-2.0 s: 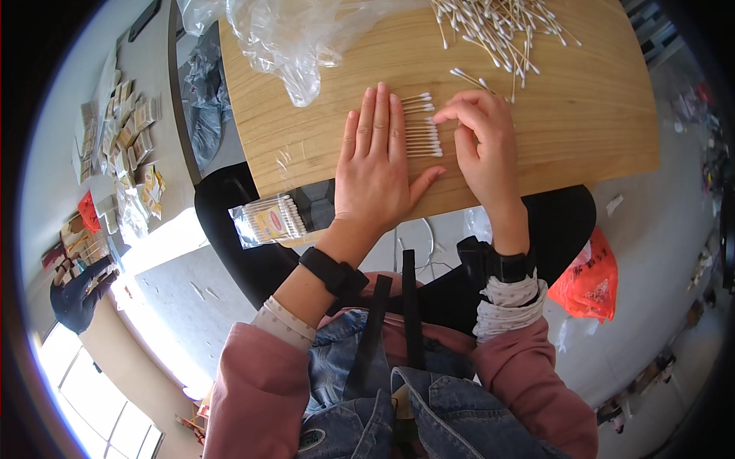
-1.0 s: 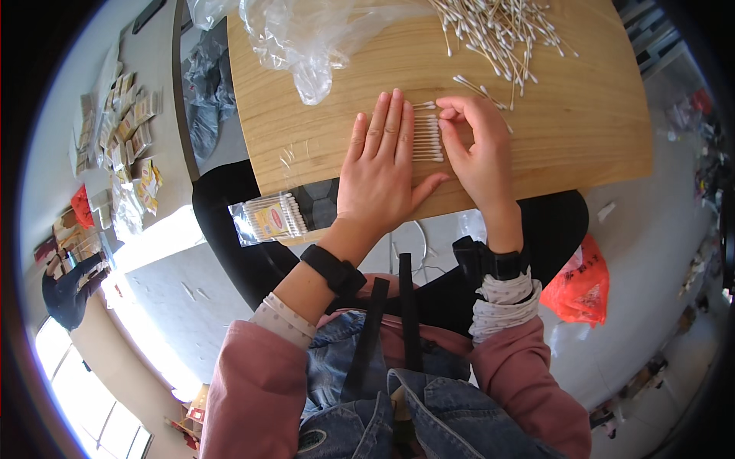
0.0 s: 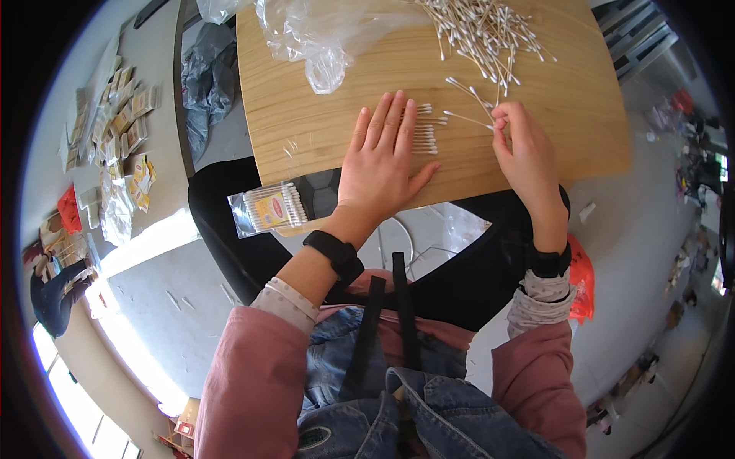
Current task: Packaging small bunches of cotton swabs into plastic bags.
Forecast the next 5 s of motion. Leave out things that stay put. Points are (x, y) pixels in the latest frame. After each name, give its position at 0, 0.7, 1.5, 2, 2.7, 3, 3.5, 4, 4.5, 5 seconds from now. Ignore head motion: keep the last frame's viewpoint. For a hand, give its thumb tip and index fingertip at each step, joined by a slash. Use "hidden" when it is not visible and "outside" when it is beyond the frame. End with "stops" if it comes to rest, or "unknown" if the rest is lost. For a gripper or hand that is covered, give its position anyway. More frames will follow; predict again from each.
first bunch of cotton swabs: (418, 132) (422, 132) (399, 143) (393, 151) (345, 184) (342, 181) (344, 182) (321, 187) (302, 195) (296, 197)
left hand: (437, 162)/(410, 99) (427, 128)/(386, 82) (375, 113)/(362, 85) (309, 143)/(327, 108) (306, 184)/(315, 140) (301, 184)/(314, 138) (221, 176)/(221, 143) (264, 156)/(269, 181) (266, 154)/(276, 187) (265, 155)/(274, 187)
right hand: (498, 128)/(498, 115) (552, 134)/(541, 114) (441, 105)/(422, 90) (462, 102)/(453, 82) (351, 143)/(346, 106) (347, 145)/(340, 110) (355, 144)/(340, 106) (341, 148)/(323, 111) (325, 157)/(305, 119) (311, 158)/(298, 122)

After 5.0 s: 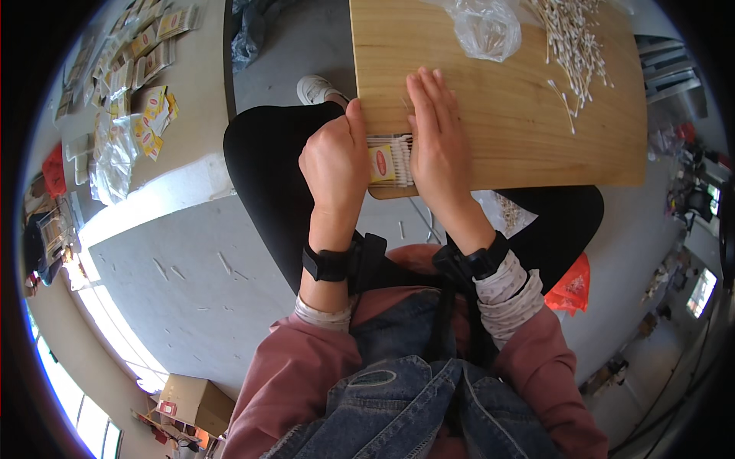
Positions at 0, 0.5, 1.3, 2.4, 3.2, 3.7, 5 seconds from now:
small plastic swab packet with yellow label: (379, 163) (379, 163) hidden (379, 165) (460, 162) (526, 152) (526, 152)
left hand: (358, 103)/(353, 142) (359, 103)/(354, 140) (360, 106)/(355, 141) (378, 189)/(383, 134) (438, 184)/(462, 136) (555, 97)/(572, 88) (483, 101)/(503, 75)
right hand: (415, 119)/(415, 77) (409, 116)/(416, 78) (369, 123)/(371, 85) (442, 141)/(420, 91) (562, 128)/(578, 106) (572, 113)/(578, 111) (546, 103)/(554, 101)

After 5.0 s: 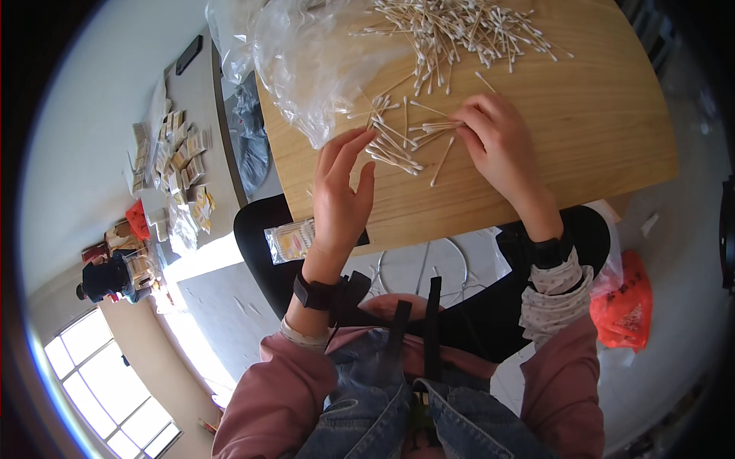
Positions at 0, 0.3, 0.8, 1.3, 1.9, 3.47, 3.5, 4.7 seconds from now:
second bunch of cotton swabs: (404, 140) (391, 140) (393, 147) (394, 145) (411, 140) (433, 141) (432, 141) (444, 138)
left hand: (373, 166)/(377, 134) (375, 165)/(379, 151) (399, 189)/(392, 183) (400, 202)/(392, 196) (389, 147)/(385, 142) (389, 151)/(381, 144) (389, 150)/(382, 144) (396, 133)/(384, 133)
right hand: (460, 131)/(461, 125) (426, 178)/(426, 171) (448, 163)/(444, 158) (423, 198)/(413, 189) (445, 158)/(439, 150) (461, 147)/(451, 126) (460, 147)/(450, 126) (515, 98)/(500, 98)

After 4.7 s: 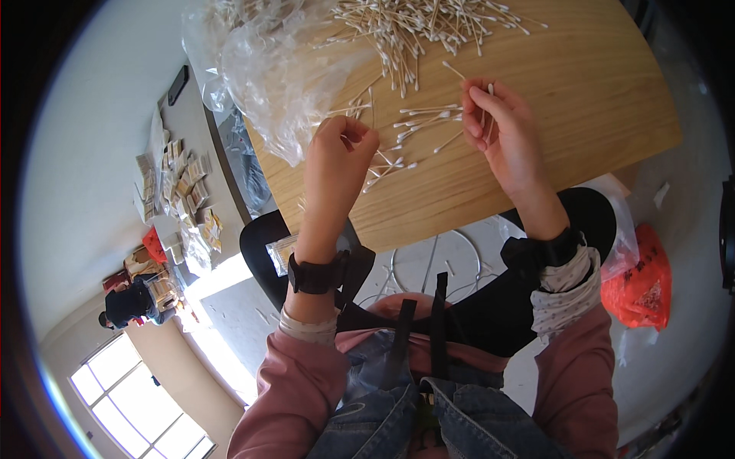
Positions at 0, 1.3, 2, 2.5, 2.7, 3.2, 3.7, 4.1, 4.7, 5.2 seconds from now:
second bunch of cotton swabs: (402, 140) (367, 168) (420, 142) (457, 142) (455, 171) (417, 215) (417, 215) (417, 215) (340, 185) (341, 162)
left hand: (375, 137)/(364, 138) (355, 163)/(355, 155) (422, 162)/(418, 156) (480, 170)/(440, 107) (476, 191)/(431, 133) (467, 180)/(421, 126) (431, 184)/(386, 134) (426, 179)/(383, 137) (342, 171)/(344, 136) (345, 163)/(353, 128)
right hand: (486, 82)/(471, 85) (411, 173)/(415, 160) (454, 120)/(462, 105) (480, 95)/(483, 90) (456, 125)/(461, 123) (627, 234)/(625, 231) (537, 110)/(561, 83) (406, 130)/(412, 107) (449, 130)/(433, 107) (436, 129)/(417, 105)

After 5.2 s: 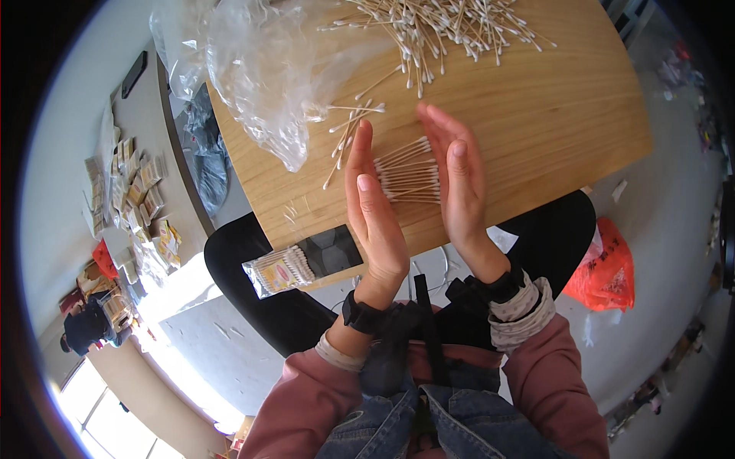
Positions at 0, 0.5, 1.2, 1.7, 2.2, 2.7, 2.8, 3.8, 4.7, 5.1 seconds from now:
second bunch of cotton swabs: (408, 174) (425, 187) (419, 164) (415, 161) (415, 160) (419, 160) (420, 160) (424, 162) (422, 179) (421, 178)
left hand: (358, 169)/(356, 127) (461, 221)/(403, 155) (406, 188)/(403, 180) (405, 193)/(402, 184) (390, 173)/(389, 166) (400, 170)/(399, 166) (400, 172)/(399, 167) (403, 167)/(410, 126) (449, 217)/(401, 146) (448, 215)/(402, 146)
right hand: (462, 137)/(434, 108) (519, 132)/(476, 97) (519, 118)/(477, 98) (518, 118)/(475, 100) (523, 118)/(482, 101) (518, 120)/(482, 99) (519, 120)/(483, 99) (590, 170)/(594, 157) (472, 169)/(454, 162) (473, 183)/(458, 189)

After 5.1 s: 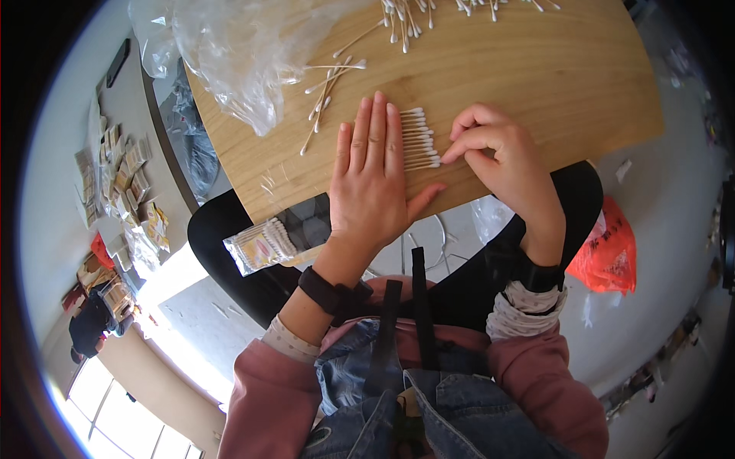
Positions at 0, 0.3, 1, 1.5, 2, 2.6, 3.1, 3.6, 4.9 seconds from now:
right hand: (469, 147)/(452, 154) (467, 144)/(450, 150) (461, 134)/(444, 136) (466, 130)/(443, 128) (466, 128)/(443, 127) (464, 145)/(453, 157) (466, 141)/(448, 148) (467, 140)/(444, 141) (463, 135)/(437, 121)

